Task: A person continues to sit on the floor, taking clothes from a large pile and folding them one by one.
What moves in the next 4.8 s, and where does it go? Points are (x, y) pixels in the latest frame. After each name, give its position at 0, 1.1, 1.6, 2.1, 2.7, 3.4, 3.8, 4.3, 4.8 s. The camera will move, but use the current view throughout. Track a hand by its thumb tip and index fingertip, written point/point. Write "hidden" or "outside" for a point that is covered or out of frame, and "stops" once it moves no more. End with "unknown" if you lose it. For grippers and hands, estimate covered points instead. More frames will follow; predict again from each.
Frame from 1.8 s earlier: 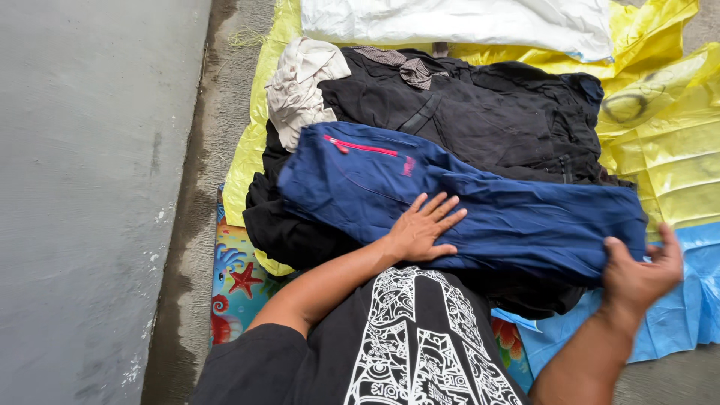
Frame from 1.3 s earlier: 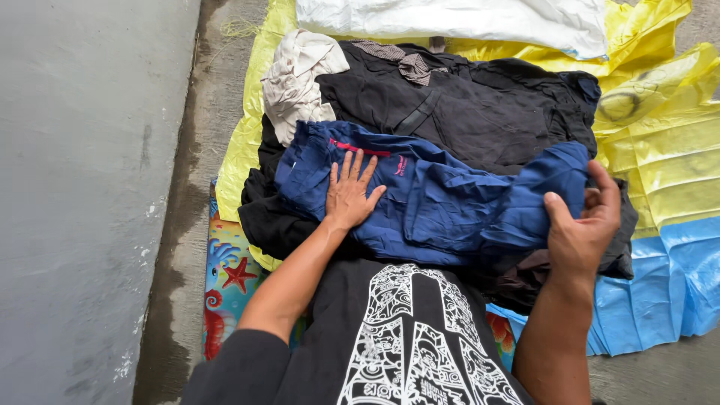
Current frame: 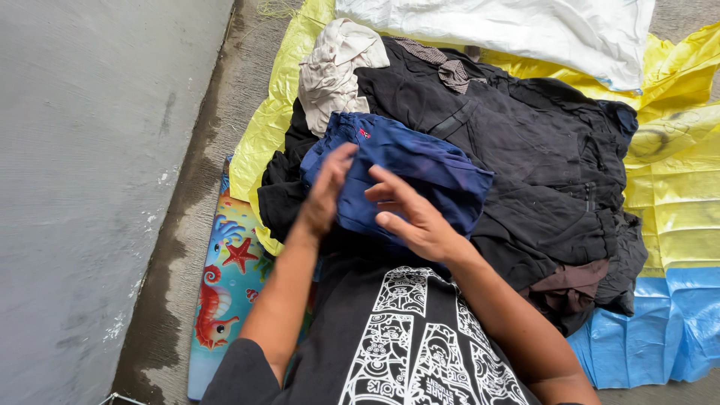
blue pants with pink zipper: (399, 180) (394, 184) (446, 187) (450, 190) (450, 196) (451, 198) (447, 193) (435, 197) (549, 226)
left hand: (337, 169)/(348, 151) (343, 163)/(334, 159) (359, 165)/(371, 169) (407, 194)/(412, 166) (390, 197)/(372, 181) (391, 191)/(386, 189) (403, 187)/(389, 180) (402, 194)/(389, 176) (576, 227)/(571, 205)
right hand: (380, 216)/(381, 170) (427, 202)/(443, 192) (512, 233)/(497, 216) (468, 201)/(480, 172) (453, 211)/(459, 201) (402, 257)/(419, 196) (398, 255)/(419, 194) (502, 207)/(529, 203) (571, 257)/(585, 255)

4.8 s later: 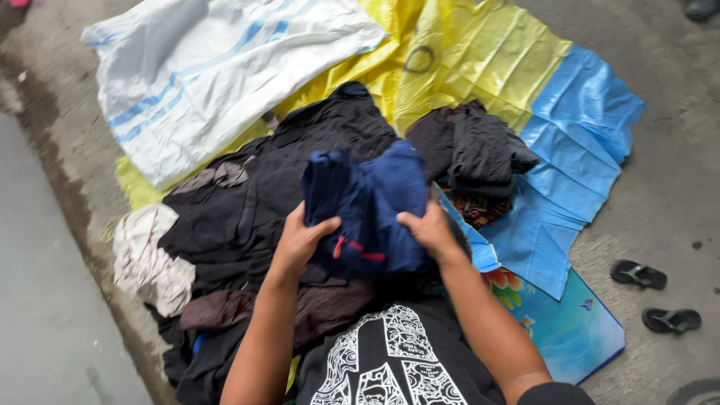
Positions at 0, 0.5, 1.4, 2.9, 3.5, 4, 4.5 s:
blue pants with pink zipper: (367, 210) (540, 132) (473, 181) stops
black pants with elastic waistband: (276, 225) (276, 225) (276, 225) (281, 241) (252, 283) outside outside
left hand: (345, 219)/(332, 206) (500, 96)/(471, 67) (328, 275)/(305, 248) (297, 260)/(286, 231) (243, 220)/(252, 212) outside outside
right hand: (399, 214)/(409, 201) (578, 147)/(613, 146) (331, 261)/(329, 235) (342, 229)/(346, 184) (294, 378)/(282, 368) outside/(465, 372) (453, 101)/(469, 54)

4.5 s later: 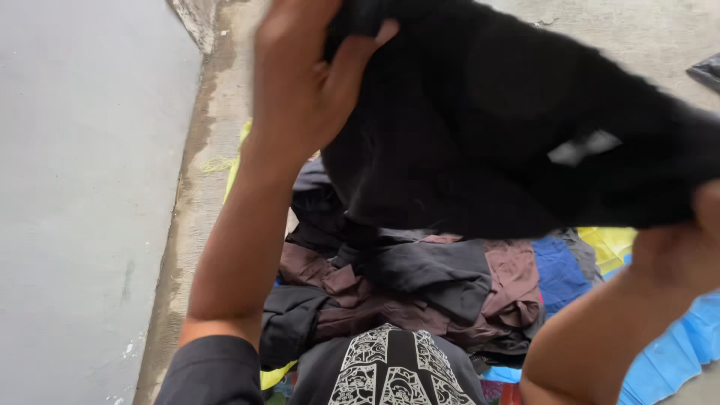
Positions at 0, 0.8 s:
black pants with elastic waistband: (484, 124) (460, 210)
left hand: (382, 28)/(363, 19) (540, 120)/(523, 113)
right hand: (682, 168)/(717, 140) (467, 280)/(485, 261)

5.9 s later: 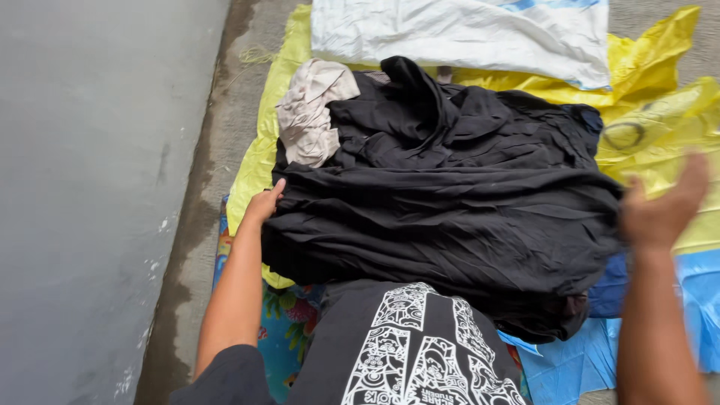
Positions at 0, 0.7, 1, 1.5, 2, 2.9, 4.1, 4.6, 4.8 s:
black pants with elastic waistband: (444, 225) (444, 227) (448, 232) (452, 223) (449, 223) (455, 224) (453, 226) (467, 223) (469, 218)
left hand: (287, 181)/(284, 197) (260, 219)/(258, 222) (286, 227)/(281, 237) (293, 225)/(284, 216) (278, 220)/(279, 217) (413, 304)/(427, 263) (449, 224)/(457, 226) (513, 270)/(520, 228) (511, 271)/(519, 227)
right hand: (586, 179)/(655, 160) (435, 230)/(444, 207) (355, 283)/(355, 248) (342, 234)/(339, 230) (339, 238)/(344, 238) (485, 227)/(435, 216) (437, 241)/(419, 217) (554, 246)/(550, 251) (542, 221)/(547, 229)

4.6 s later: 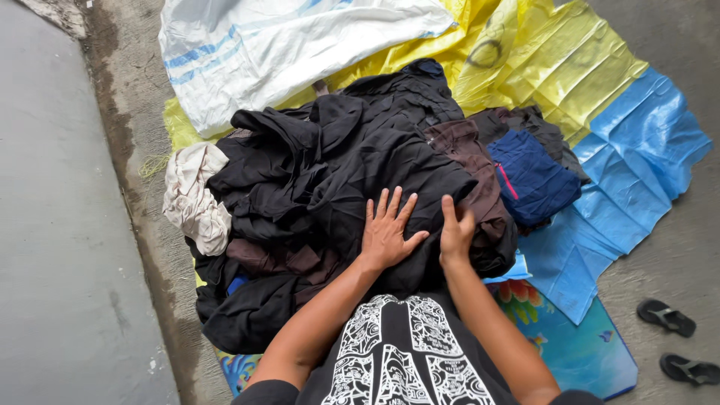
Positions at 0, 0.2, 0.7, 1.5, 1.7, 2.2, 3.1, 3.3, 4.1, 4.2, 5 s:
black pants with elastic waistband: (399, 202) (398, 198) (430, 100) (429, 194) (421, 196) (413, 210) (545, 194) stops
black pants with gray patches: (298, 152) (298, 152) (298, 152) (298, 152) (298, 152) (298, 152) (298, 152) (298, 152) (314, 182) (319, 183) (332, 204)
left hand: (427, 234)/(414, 195) (425, 236)/(412, 194) (280, 157)/(346, 120) (375, 199)/(355, 172) (380, 205)/(358, 183) (437, 199)/(402, 176) (522, 212)/(523, 190) (460, 230)/(461, 201) (304, 185)/(284, 180) (311, 186)/(289, 184) (371, 248)/(358, 229)
right hand: (451, 192)/(458, 195) (428, 178)/(442, 179) (417, 194)/(447, 175) (435, 278)/(434, 258) (437, 248)/(443, 256) (461, 244)/(468, 227) (529, 221)/(527, 219) (498, 211)/(507, 203) (339, 249)/(345, 243) (340, 257)/(346, 250) (415, 231)/(410, 217)

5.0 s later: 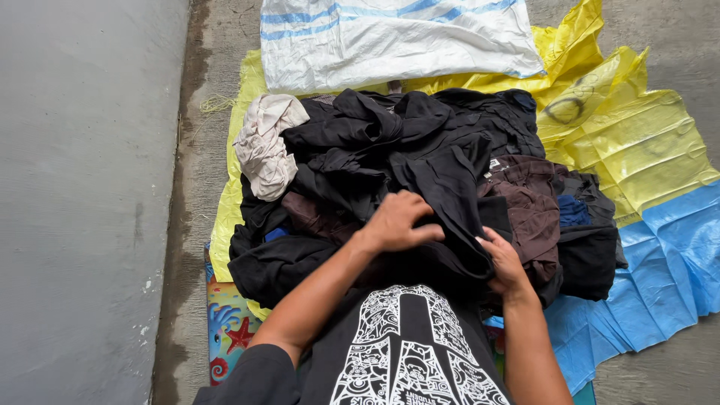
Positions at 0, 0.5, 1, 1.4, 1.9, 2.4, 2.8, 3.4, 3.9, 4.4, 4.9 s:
black pants with gray patches: (411, 186) (426, 213) (374, 217) (374, 210) (362, 201) (434, 9) (397, 168) (397, 167) (402, 183) (390, 164) (390, 163)
left hand: (444, 235)/(430, 215) (405, 180)/(380, 186) (297, 261)/(289, 284) (326, 211)/(313, 182) (302, 146)/(286, 143) unknown
right hand: (475, 239)/(472, 225) (567, 286)/(566, 271) (565, 280)/(563, 276) (519, 182)/(571, 165) (388, 162)/(396, 156) (647, 43)/(639, 26) (493, 233)/(475, 214) (468, 220)/(473, 205) (504, 245)/(514, 236) (412, 214)/(412, 201) (413, 255)/(394, 237)

